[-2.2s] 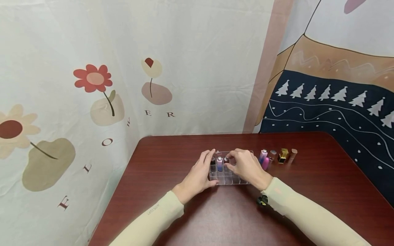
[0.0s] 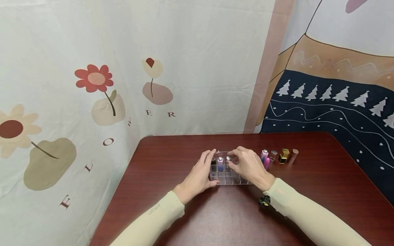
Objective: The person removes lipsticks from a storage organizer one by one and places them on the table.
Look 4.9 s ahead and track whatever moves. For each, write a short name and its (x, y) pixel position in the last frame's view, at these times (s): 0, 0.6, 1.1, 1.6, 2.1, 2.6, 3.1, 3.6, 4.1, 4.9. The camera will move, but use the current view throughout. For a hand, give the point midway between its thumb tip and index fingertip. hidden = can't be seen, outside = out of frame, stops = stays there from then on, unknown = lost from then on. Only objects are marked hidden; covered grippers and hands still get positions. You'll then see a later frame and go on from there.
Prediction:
silver-capped brown lipstick: (228, 162) (228, 161) (229, 160) (230, 159) (233, 158) (236, 157) (241, 155) (247, 153) (253, 152) (261, 150)
right hand: (223, 159) (224, 159) (224, 158) (226, 157) (230, 155) (233, 154) (238, 152) (244, 151) (250, 149) (261, 146)

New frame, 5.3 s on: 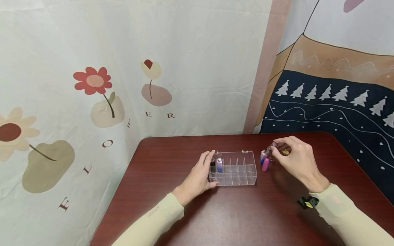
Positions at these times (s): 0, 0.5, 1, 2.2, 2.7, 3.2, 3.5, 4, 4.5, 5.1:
silver-capped brown lipstick: (270, 150) (276, 151) (277, 156) (274, 163) stops
right hand: (268, 147) (275, 149) (275, 154) (272, 162) (271, 162) (271, 160) (267, 157) (253, 157) (233, 159) (214, 161)

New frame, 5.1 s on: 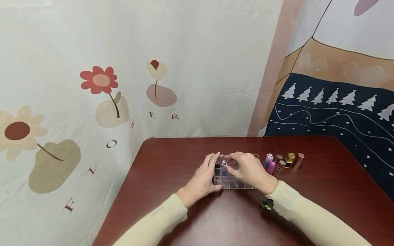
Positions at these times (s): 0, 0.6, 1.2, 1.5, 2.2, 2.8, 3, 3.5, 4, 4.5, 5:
blue-pink gradient lipstick: (224, 167) (224, 167) (224, 168) (223, 168) (223, 167) (224, 166) (224, 165) (226, 163) (229, 162) (233, 163) (239, 164)
right hand: (220, 163) (218, 163) (219, 165) (219, 165) (218, 164) (219, 161) (219, 161) (222, 160) (224, 160) (229, 161) (236, 161)

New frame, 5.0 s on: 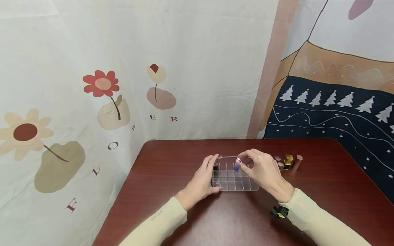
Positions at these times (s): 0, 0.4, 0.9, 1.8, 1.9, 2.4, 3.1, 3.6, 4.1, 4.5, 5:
blue-pink gradient lipstick: (237, 165) (245, 162) (254, 158) (274, 149) (278, 149) (291, 152) (297, 156) (292, 165) (290, 168) stops
right hand: (233, 162) (241, 160) (251, 156) (274, 147) (277, 147) (289, 150) (295, 154) (289, 163) (287, 166) (288, 165) (284, 160)

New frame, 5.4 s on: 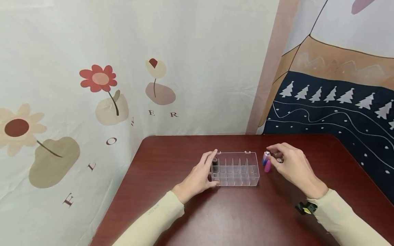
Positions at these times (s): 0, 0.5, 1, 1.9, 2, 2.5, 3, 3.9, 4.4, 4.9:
black lipstick: (215, 165) (215, 165) (215, 165) (215, 164) (215, 165) (214, 164) (215, 163) (219, 158) (230, 157) (241, 155)
right hand: (263, 155) (236, 158) (218, 161) (211, 163) (211, 163) (210, 162) (211, 161) (217, 154) (228, 152) (239, 150)

